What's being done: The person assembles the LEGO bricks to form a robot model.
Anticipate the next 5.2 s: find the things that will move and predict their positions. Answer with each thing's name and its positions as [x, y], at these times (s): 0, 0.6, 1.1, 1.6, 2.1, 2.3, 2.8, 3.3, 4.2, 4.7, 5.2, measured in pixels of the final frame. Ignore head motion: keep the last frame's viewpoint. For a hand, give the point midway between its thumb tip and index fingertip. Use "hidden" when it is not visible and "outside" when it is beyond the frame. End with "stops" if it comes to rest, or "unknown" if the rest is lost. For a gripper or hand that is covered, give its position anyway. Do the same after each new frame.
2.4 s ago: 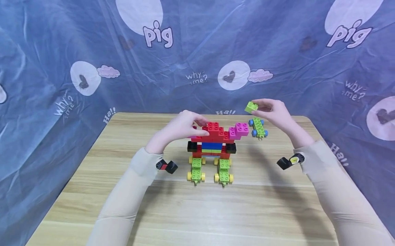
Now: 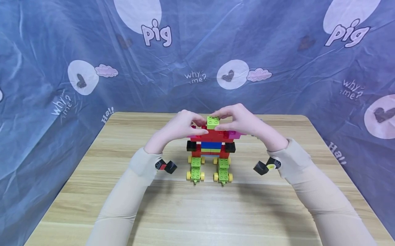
right hand: [217, 123] [217, 123] [216, 124] [216, 125] [217, 125] [216, 125] [217, 125] [221, 120] [255, 109] [261, 117] [261, 122]

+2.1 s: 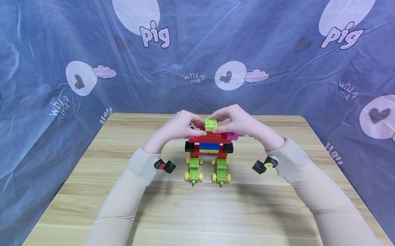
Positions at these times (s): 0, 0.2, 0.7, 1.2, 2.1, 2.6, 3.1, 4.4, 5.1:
green car base with blue wheels: [253, 132] [253, 132] [253, 132] [253, 132] [253, 132] [253, 132] [252, 125] stops
right hand: [215, 126] [214, 125] [215, 126] [219, 120] [253, 109] [259, 117] [259, 123] [260, 125] [260, 127]

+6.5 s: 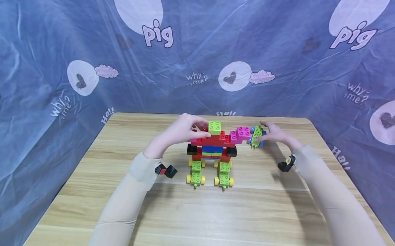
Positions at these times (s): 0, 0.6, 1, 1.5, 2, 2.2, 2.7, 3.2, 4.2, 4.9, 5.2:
green car base with blue wheels: [257, 136] [257, 136] [257, 137] [256, 137] [256, 137] [256, 137] [257, 137] [257, 137] [257, 137] [252, 116] [245, 104]
right hand: [263, 131] [263, 131] [262, 133] [263, 136] [262, 137] [263, 137] [264, 136] [263, 137] [262, 138] [260, 117] [253, 106]

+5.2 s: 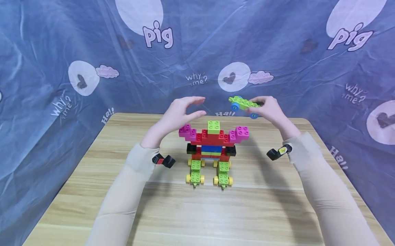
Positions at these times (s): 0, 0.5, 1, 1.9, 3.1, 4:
green car base with blue wheels: [244, 105] [224, 101] [217, 112] [215, 120] stops
left hand: [209, 106] [209, 97] [213, 102] [214, 117] [216, 119] [216, 120]
right hand: [252, 106] [233, 102] [222, 111] [219, 120] stops

